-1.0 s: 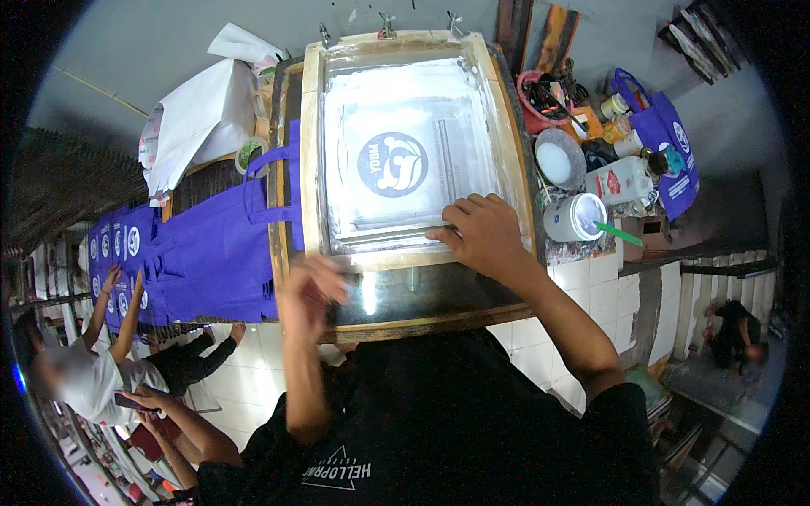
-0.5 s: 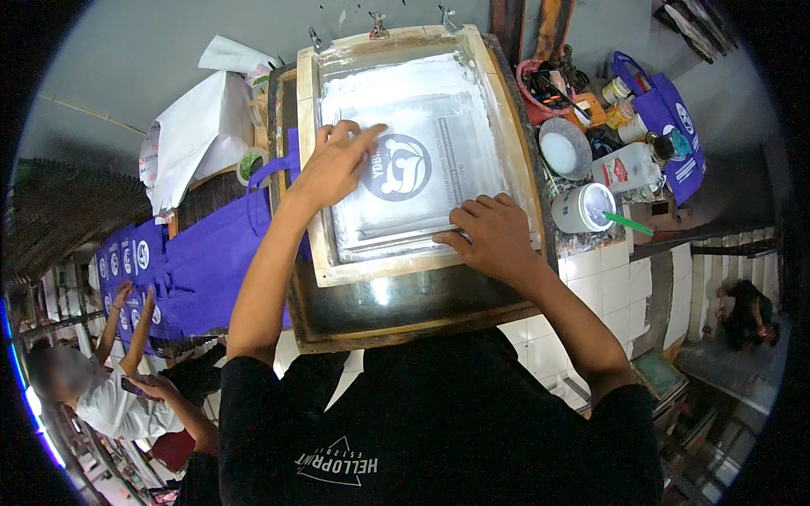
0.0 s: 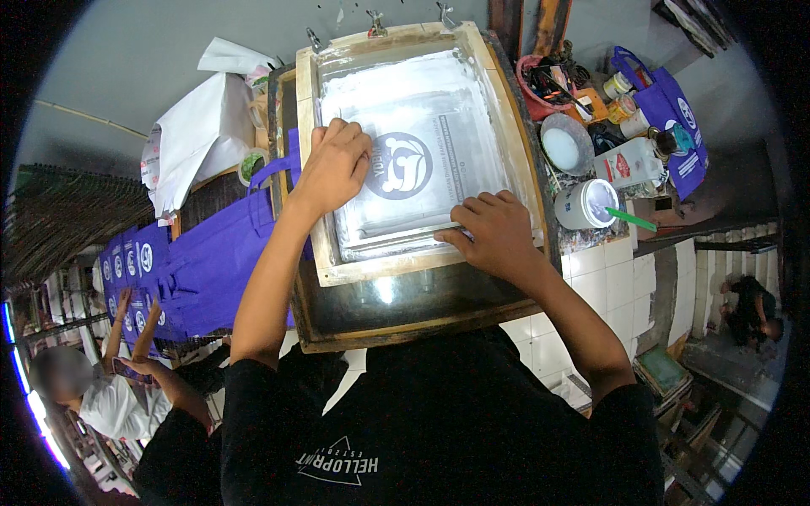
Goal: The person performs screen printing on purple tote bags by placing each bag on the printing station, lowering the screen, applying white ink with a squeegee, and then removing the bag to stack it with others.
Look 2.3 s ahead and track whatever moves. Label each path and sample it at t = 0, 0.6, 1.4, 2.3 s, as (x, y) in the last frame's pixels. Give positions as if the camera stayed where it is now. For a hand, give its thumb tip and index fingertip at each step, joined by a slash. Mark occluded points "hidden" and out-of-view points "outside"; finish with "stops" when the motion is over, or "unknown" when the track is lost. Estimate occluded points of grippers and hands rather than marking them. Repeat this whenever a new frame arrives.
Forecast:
ink-stained squeegee: (427, 228) (425, 228) (425, 229) (373, 76)
left hand: (359, 163)/(376, 146) (361, 169)/(367, 160) (306, 179)/(305, 165) (340, 99)/(328, 84)
right hand: (442, 236)/(461, 222) (441, 236)/(460, 221) (441, 233)/(459, 221) (399, 82)/(426, 66)

